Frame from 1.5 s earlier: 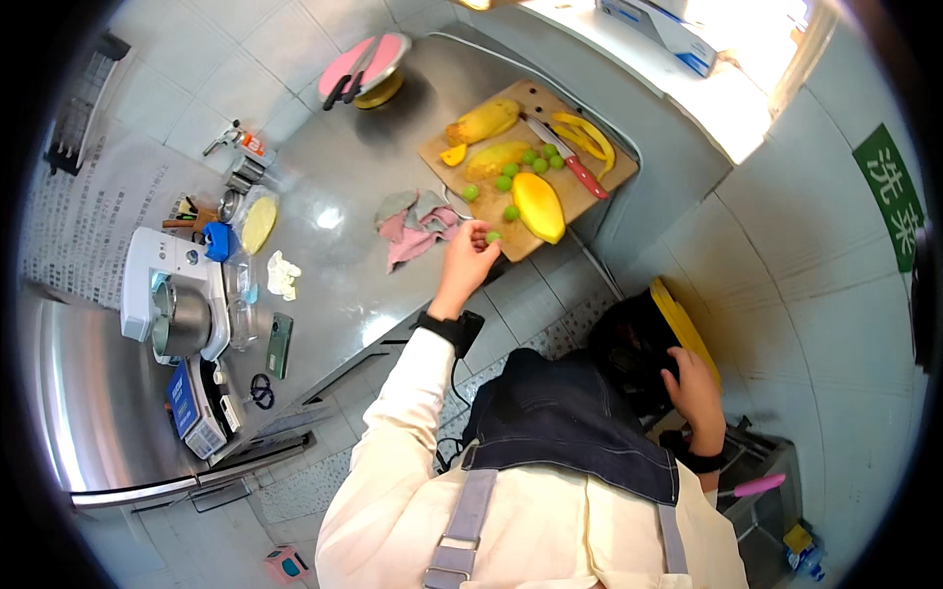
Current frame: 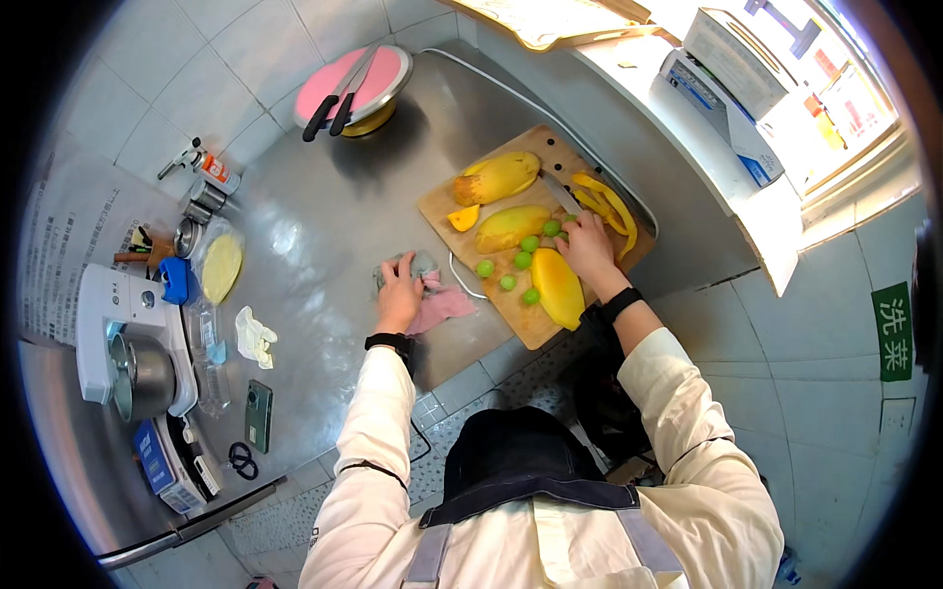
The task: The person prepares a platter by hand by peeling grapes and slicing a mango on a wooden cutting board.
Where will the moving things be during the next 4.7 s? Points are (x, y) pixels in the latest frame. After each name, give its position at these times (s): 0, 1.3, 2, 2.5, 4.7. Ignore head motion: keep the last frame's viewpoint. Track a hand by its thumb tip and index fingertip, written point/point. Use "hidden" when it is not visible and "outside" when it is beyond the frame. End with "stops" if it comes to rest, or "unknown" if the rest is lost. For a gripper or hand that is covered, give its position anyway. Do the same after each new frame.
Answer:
green grape: hidden (578, 258) (587, 260) (643, 405) (669, 454)
left hand: (420, 282)/(409, 255) (457, 352)/(451, 333) (485, 359)/(489, 343) (627, 409)/(628, 369) (655, 460)/(659, 422)
right hand: (560, 242)/(566, 229) (578, 270)/(578, 252) (581, 273)/(593, 251) (636, 407)/(651, 388) (678, 451)/(686, 438)

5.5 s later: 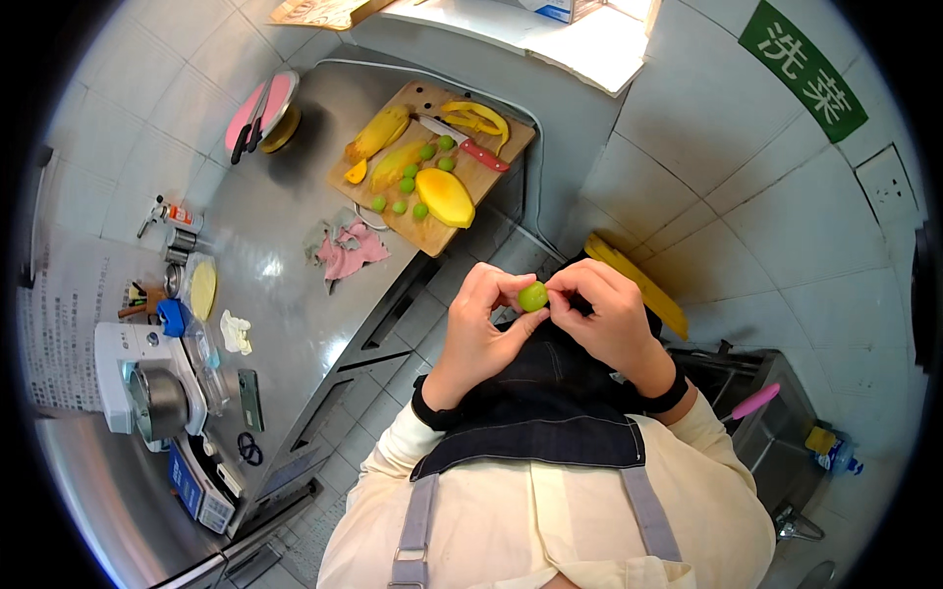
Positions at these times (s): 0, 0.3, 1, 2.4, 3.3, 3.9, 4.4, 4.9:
green grape: (532, 296) (522, 296) (517, 289) (492, 273) (475, 286) (495, 276) (503, 296) (498, 291)
left hand: (541, 312)/(533, 278) (519, 308)/(528, 280) (532, 311)/(517, 248) (500, 287)/(496, 242) (491, 298)/(471, 270) (505, 288)/(497, 262) (512, 309)/(510, 273) (509, 304)/(490, 274)
right hand: (552, 295)/(556, 289) (542, 299)/(546, 293) (586, 295)/(582, 278) (630, 318)/(625, 299) (497, 284)/(498, 273) (512, 284)/(517, 274) (525, 290)/(530, 279) (518, 300)/(511, 279)

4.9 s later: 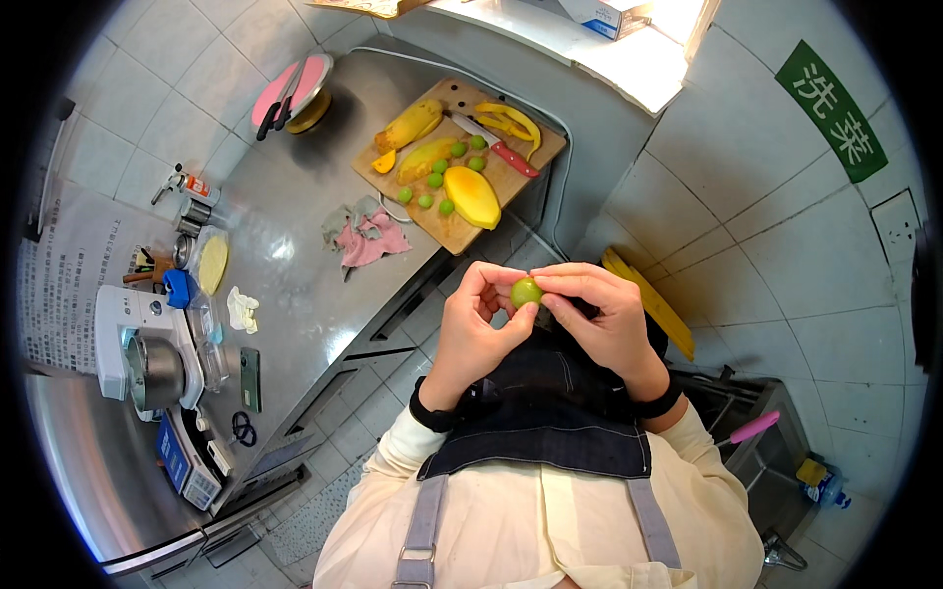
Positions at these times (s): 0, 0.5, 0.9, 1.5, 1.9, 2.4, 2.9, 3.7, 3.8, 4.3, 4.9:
green grape: (526, 293) (523, 296) (526, 301) (525, 297) (537, 295) (444, 324) (420, 343) (504, 313) (510, 316) (519, 290) (513, 297)
left hand: (534, 306)/(519, 275) (531, 309)/(515, 279) (531, 315)/(521, 284) (531, 311)/(526, 279) (538, 308)/(536, 282) (452, 338)/(426, 310) (432, 355)/(404, 319) (502, 330)/(509, 294) (507, 333)/(513, 295) (525, 313)/(515, 270) (524, 312)/(507, 280)
right hand: (545, 303)/(542, 282) (544, 301)/(546, 288) (545, 298)/(550, 288) (548, 298)/(546, 286) (550, 283)/(554, 277) (462, 309)/(455, 305) (432, 328)/(426, 321) (525, 302)/(524, 298) (531, 297)/(528, 295) (531, 297)/(530, 271) (531, 291)/(535, 284)

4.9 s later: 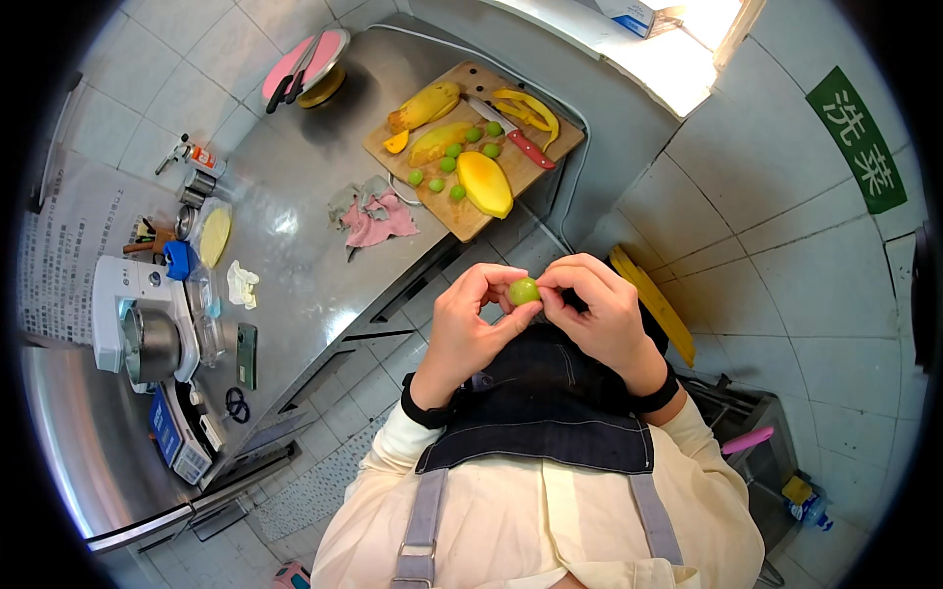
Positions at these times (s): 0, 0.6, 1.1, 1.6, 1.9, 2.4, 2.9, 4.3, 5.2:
right hand: (543, 288)/(548, 282) (543, 290)/(542, 268) (542, 282)/(547, 274) (544, 283)/(535, 256) (539, 289)/(536, 270) (535, 297)/(538, 286) (553, 280)/(553, 273) (553, 291)/(555, 285) (553, 291)/(554, 280)

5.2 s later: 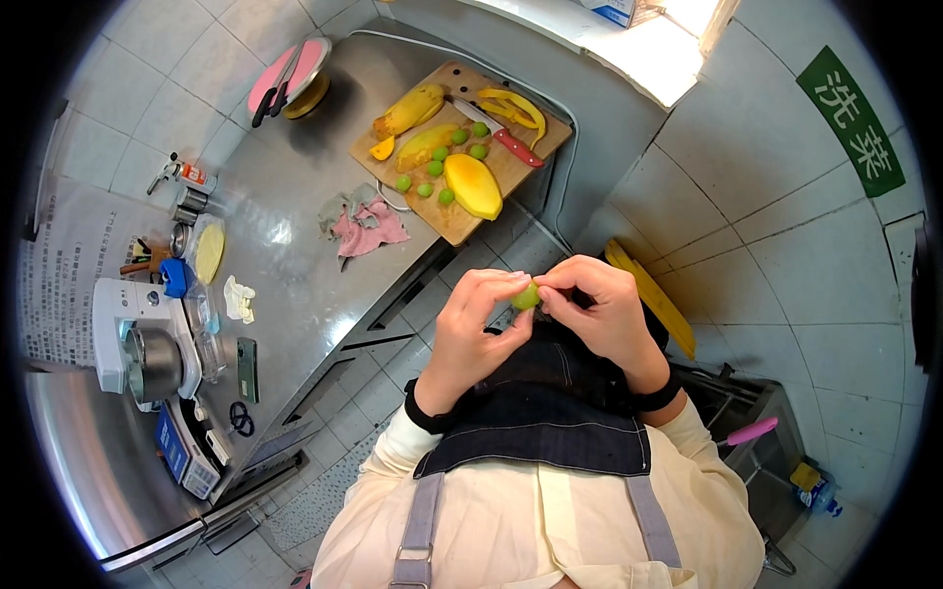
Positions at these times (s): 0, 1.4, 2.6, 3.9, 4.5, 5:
green grape: (525, 296) (520, 286) (524, 286) (521, 274) (526, 282) (481, 255)
left hand: (526, 309)/(524, 281) (522, 302)/(518, 270) (523, 301)/(515, 275) (523, 290)/(516, 258) (524, 295)/(528, 263) (480, 266)/(479, 240)
right hand: (543, 295)/(544, 284) (542, 285)/(536, 276) (544, 288)/(542, 277) (539, 281)/(538, 272) (544, 281)/(549, 277) (593, 302)/(591, 292)

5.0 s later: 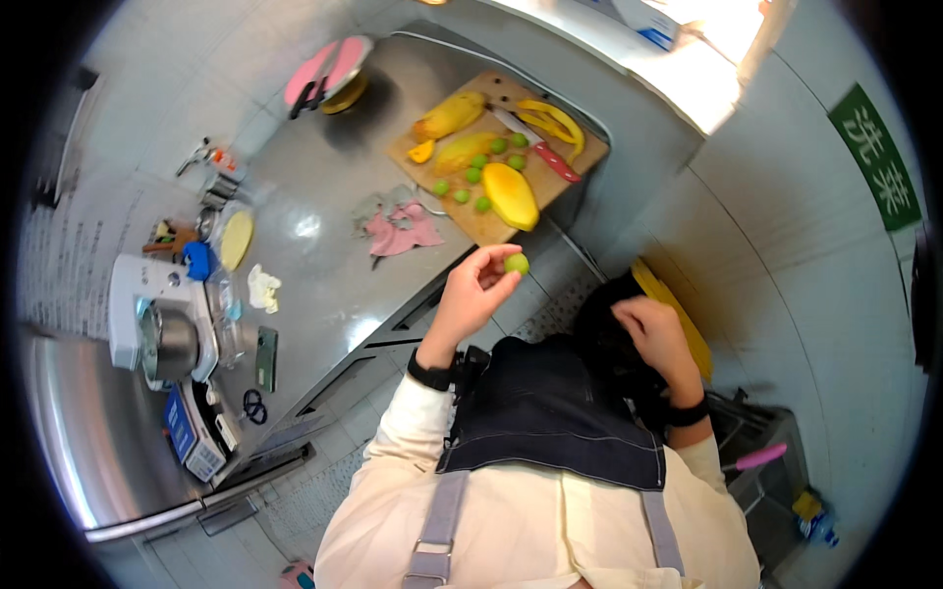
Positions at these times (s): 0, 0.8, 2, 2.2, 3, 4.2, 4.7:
green grape: (516, 265) hidden hidden hidden hidden (455, 185) (455, 185)
pink and grey cloth: (396, 225) (396, 225) (380, 274) (352, 291) (304, 363) (368, 269) (383, 251)
left hand: (514, 276)/(514, 251) (442, 188)/(430, 172) (369, 310)/(373, 304) (339, 327)/(342, 323) (266, 354)/(278, 333) (368, 286)/(345, 260) (379, 262)/(361, 233)
right hand: (619, 319)/(618, 309) (650, 376)/(658, 355) (360, 299)/(345, 283) (326, 315)/(314, 305) (284, 375)/(255, 353) (533, 331)/(528, 298) (513, 248)/(516, 219)

